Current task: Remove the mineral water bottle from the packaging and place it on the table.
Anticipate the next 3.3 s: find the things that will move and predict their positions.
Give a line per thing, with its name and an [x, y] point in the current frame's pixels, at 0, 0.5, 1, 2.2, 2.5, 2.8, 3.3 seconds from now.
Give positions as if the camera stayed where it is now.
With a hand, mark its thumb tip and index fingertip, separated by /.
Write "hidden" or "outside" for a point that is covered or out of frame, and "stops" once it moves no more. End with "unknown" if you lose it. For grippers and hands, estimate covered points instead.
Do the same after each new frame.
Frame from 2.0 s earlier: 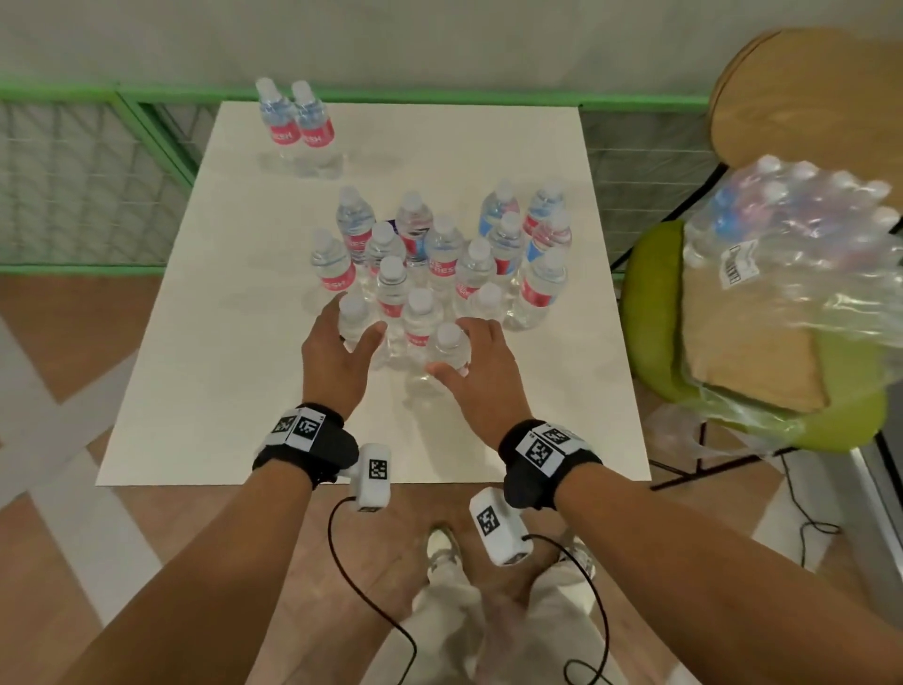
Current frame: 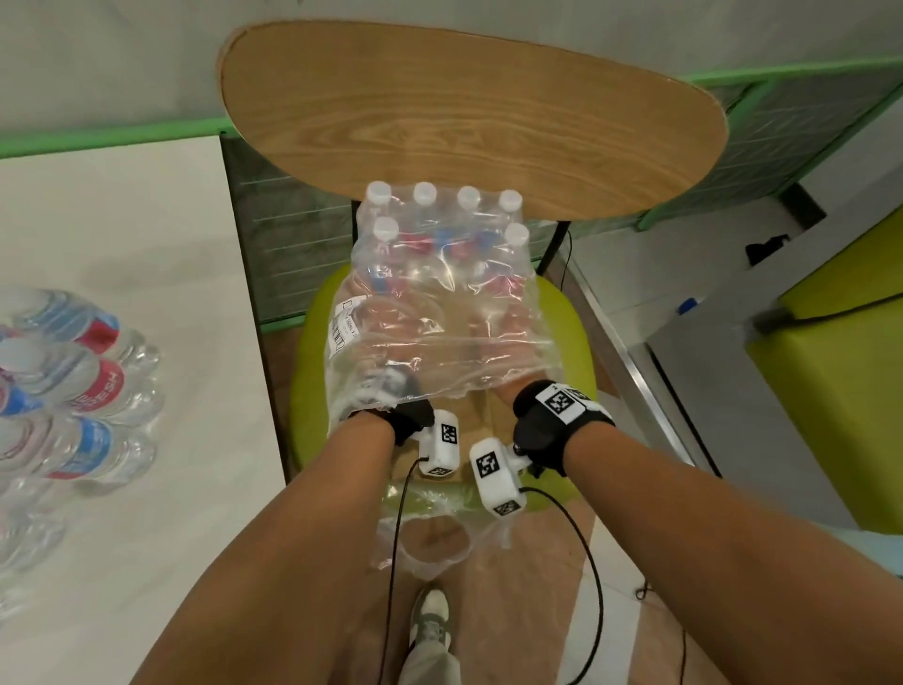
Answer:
water bottle with pink and blue label: hidden [399, 317] [397, 326] outside outside outside outside
water bottle with pink and blue label: [511, 264] [510, 266] [504, 267] [106, 585] outside outside outside
clear plastic wrap packaging: hidden [445, 321] [445, 325] [390, 379] stops

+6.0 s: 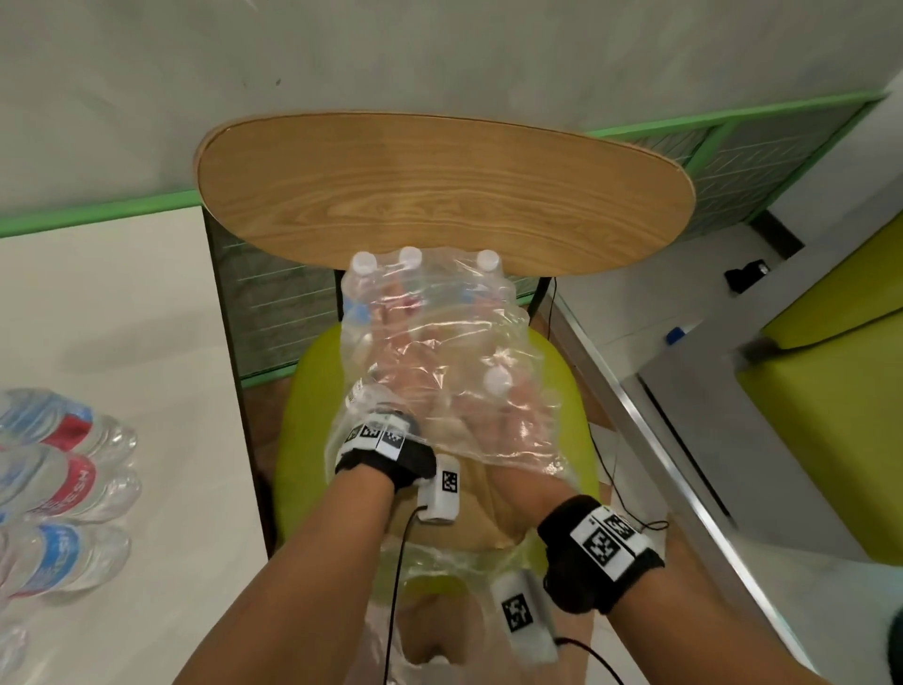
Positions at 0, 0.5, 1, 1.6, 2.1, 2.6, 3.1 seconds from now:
water bottle with pink and blue label: hidden hidden [421, 380] [310, 615] outside [15, 652] [14, 642]
water bottle with pink and blue label: [501, 405] [501, 428] [501, 452] [429, 627] [151, 683] [132, 586] [133, 585]
clear plastic wrap packaging: [444, 367] [442, 374] [440, 381] [448, 401] stops

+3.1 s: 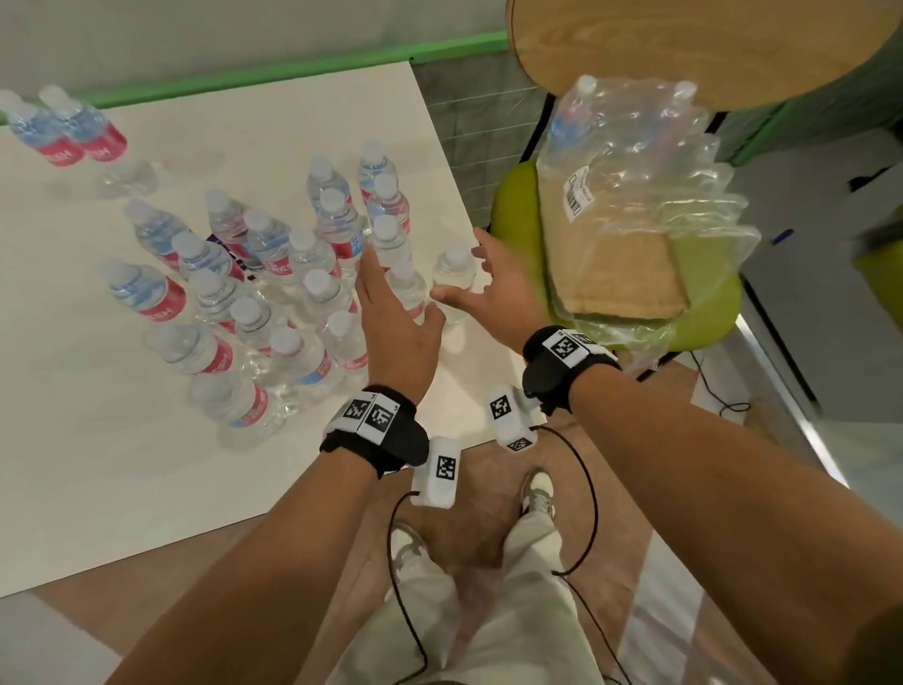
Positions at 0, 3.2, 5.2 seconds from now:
water bottle with pink and blue label: [573, 114] hidden [607, 217]
water bottle with pink and blue label: [673, 114] hidden [664, 266]
clear plastic wrap packaging: [642, 205] hidden [623, 233]

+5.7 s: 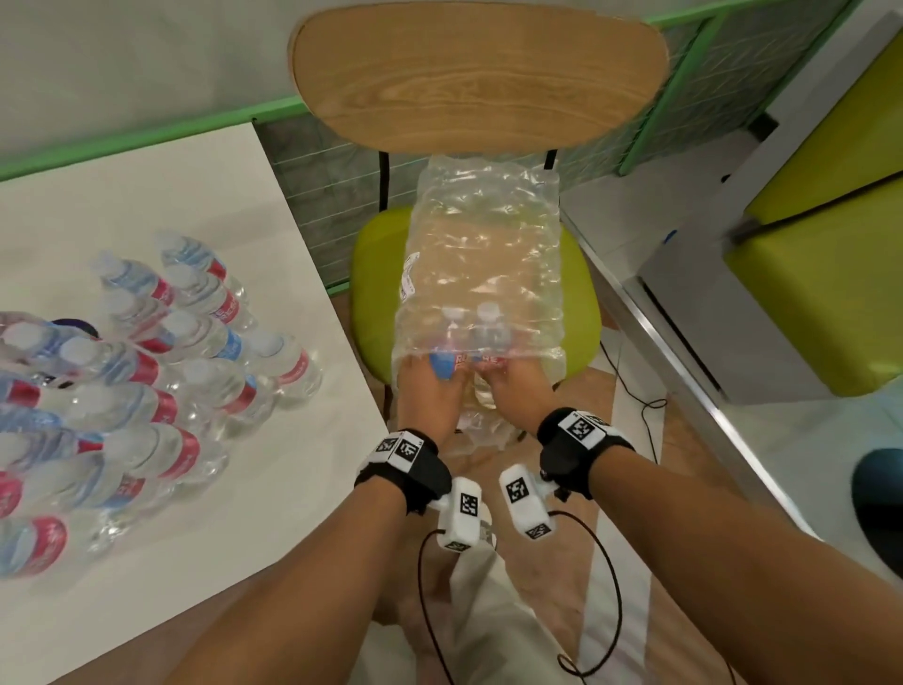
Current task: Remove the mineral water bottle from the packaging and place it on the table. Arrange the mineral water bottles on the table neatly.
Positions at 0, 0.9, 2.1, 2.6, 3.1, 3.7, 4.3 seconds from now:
water bottle with pink and blue label: [447, 347] [243, 443] [227, 437] stops
water bottle with pink and blue label: [490, 343] [295, 425] [179, 454] hidden hidden hidden hidden
left hand: [469, 359]/[455, 366] [267, 457]/[226, 429] outside outside outside outside outside
right hand: [485, 366]/[476, 380] [290, 443]/[313, 400] [49, 366]/[66, 337] outside outside outside outside

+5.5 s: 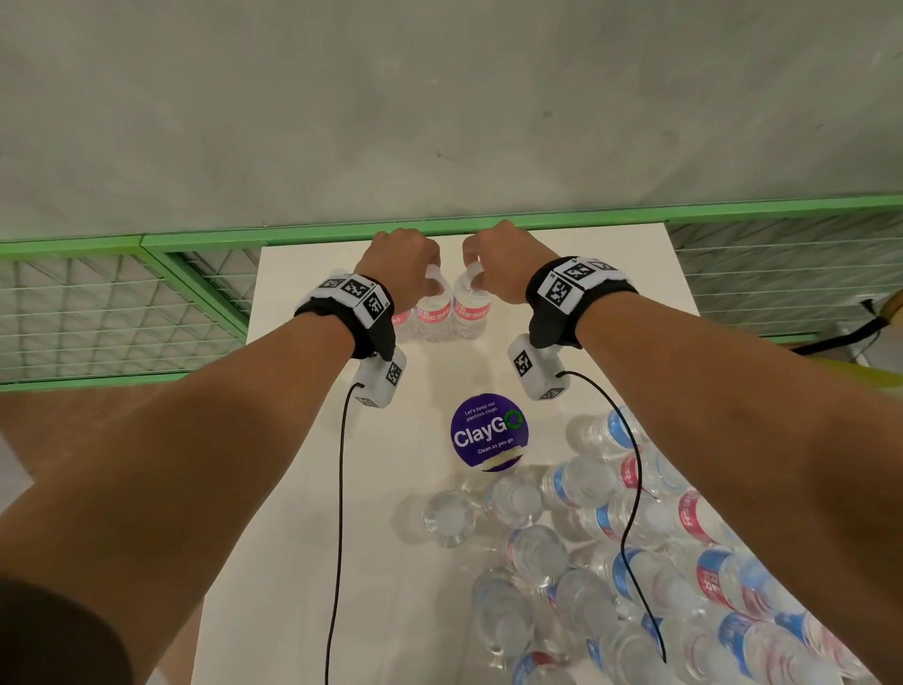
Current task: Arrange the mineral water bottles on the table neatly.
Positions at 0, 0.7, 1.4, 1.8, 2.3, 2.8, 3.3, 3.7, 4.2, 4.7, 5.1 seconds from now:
water bottle with pink and blue label: [515, 500] [515, 500] [515, 500] [514, 500] [511, 472] [519, 316] [521, 299] stops
water bottle with pink and blue label: [578, 482] [578, 482] [578, 482] [582, 488] [576, 464] [565, 316] [559, 297] stops
left hand: [440, 282]/[430, 267] [446, 289]/[431, 253] [546, 471]/[528, 423] [538, 530]/[539, 491] [523, 474]/[520, 452] [527, 302]/[523, 289] [534, 275]/[524, 262] [536, 277]/[522, 262] [531, 277]/[518, 265] [538, 281]/[522, 258] [532, 243]/[514, 221]
right hand: [477, 276]/[478, 264] [468, 289]/[479, 249] [556, 435]/[567, 427] [606, 506]/[596, 467] [598, 468]/[595, 440] [583, 298]/[583, 278] [570, 272]/[571, 258] [569, 273]/[574, 258] [563, 276]/[567, 262] [562, 278]/[568, 262] [569, 265]/[578, 233]

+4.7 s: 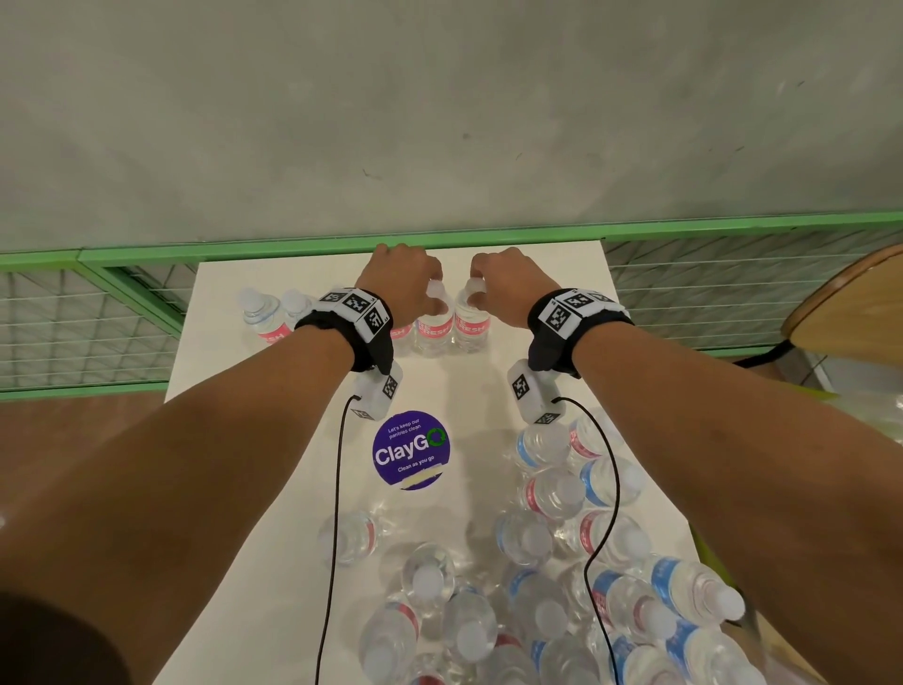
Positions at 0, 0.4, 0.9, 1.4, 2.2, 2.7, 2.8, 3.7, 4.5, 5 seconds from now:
water bottle with pink and blue label: [351, 535] [351, 535] [351, 535] [351, 541] [392, 482] [523, 338] [527, 329] [521, 317] [512, 320] [512, 319]
water bottle with pink and blue label: [427, 575] [427, 575] [427, 575] [425, 577] [451, 502] [571, 337] [571, 324] [561, 316] [550, 318] [550, 318]
left hand: [448, 302]/[436, 278] [424, 267]/[410, 245] [368, 483]/[356, 458] [345, 576]/[354, 526] [391, 484]/[387, 461] [535, 326]/[528, 313] [542, 318]/[537, 304] [540, 296]/[533, 280] [526, 297]/[524, 282] [526, 298]/[523, 282]
right hand: [472, 298]/[481, 282] [471, 287]/[484, 255] [409, 469]/[430, 459] [414, 610]/[417, 562] [460, 522]/[464, 488] [592, 325]/[596, 304] [593, 312]/[596, 293] [575, 292]/[581, 279] [564, 294]/[563, 280] [564, 296]/[561, 279]

